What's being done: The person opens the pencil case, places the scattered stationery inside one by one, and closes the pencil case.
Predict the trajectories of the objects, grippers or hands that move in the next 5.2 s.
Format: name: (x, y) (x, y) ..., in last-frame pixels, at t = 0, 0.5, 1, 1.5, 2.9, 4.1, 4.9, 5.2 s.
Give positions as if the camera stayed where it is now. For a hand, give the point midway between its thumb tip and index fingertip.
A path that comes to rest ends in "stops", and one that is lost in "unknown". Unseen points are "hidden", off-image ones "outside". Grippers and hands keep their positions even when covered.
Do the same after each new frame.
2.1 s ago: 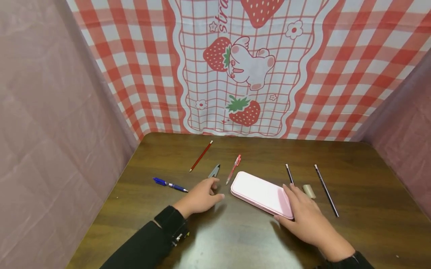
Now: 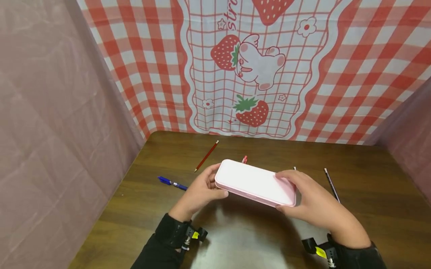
pink pencil case: (256, 183) (252, 188) (250, 185) (247, 188) (248, 189) (246, 189) (245, 199) (244, 203)
left hand: (229, 176) (231, 180) (230, 183) (228, 187) (226, 188) (224, 189) (224, 193) (224, 199)
right hand: (279, 192) (276, 196) (262, 197) (256, 203) (255, 205) (277, 178) (273, 194) (272, 196)

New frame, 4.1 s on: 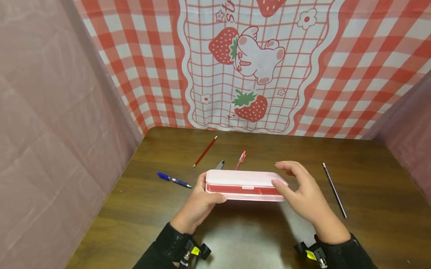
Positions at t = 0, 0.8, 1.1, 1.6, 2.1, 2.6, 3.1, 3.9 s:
pink pencil case: (246, 185) (244, 195) (243, 199) (244, 205) (246, 206) (245, 208) (246, 205) (246, 202)
left hand: (224, 185) (223, 190) (223, 196) (223, 204) (224, 207) (224, 209) stops
right hand: (276, 174) (272, 190) (271, 192) (271, 195) (271, 198) (274, 199) (276, 185) (272, 168)

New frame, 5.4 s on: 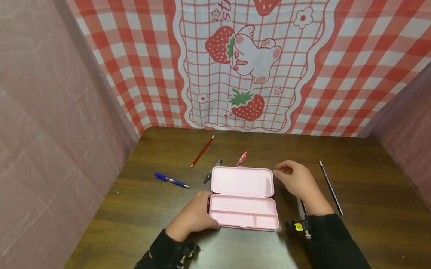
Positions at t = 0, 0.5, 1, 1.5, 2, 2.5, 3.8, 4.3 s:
beige eraser: (313, 189) (313, 189) (313, 189) (311, 188) (312, 186) (310, 187) (285, 184) (273, 205)
right hand: (279, 169) (312, 163) (317, 176) (316, 188) (317, 188) (315, 188) (287, 185) (273, 207)

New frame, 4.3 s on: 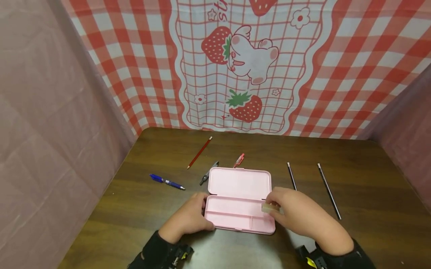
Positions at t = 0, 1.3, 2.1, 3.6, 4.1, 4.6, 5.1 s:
beige eraser: (268, 208) (257, 224) (259, 223) (257, 224) (262, 224) stops
dark striped pencil: (292, 177) (292, 177) (292, 177) (292, 177) (292, 177) (292, 177) (294, 189)
right hand: (269, 210) (262, 226) (262, 223) (261, 219) (263, 221) (284, 196) (299, 187)

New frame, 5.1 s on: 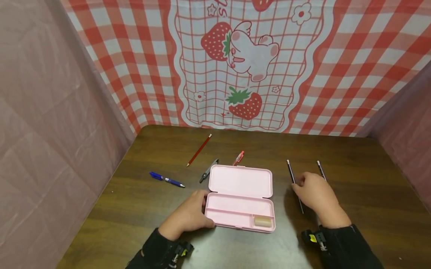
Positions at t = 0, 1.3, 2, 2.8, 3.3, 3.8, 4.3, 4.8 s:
dark striped pencil: (295, 187) (293, 181) (265, 187) (242, 199) (240, 205) (238, 208) stops
right hand: (299, 184) (300, 190) (274, 194) (254, 201) (252, 207) (248, 209) (249, 210) (251, 207)

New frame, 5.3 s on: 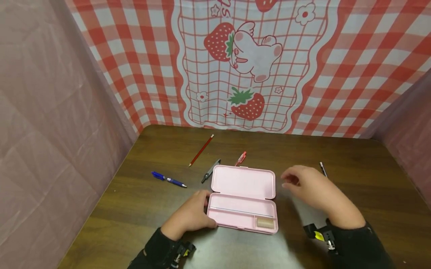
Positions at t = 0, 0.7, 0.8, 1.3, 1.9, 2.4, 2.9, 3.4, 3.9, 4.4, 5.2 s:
dark striped pencil: (323, 170) (323, 170) (323, 170) (328, 190) (323, 187) (322, 182) (298, 183) (272, 186) (253, 201) (243, 207) (235, 210)
right hand: (285, 183) (332, 173) (334, 176) (332, 184) (330, 187) (329, 181) (306, 181) (285, 188) (267, 201) (255, 207) (247, 209)

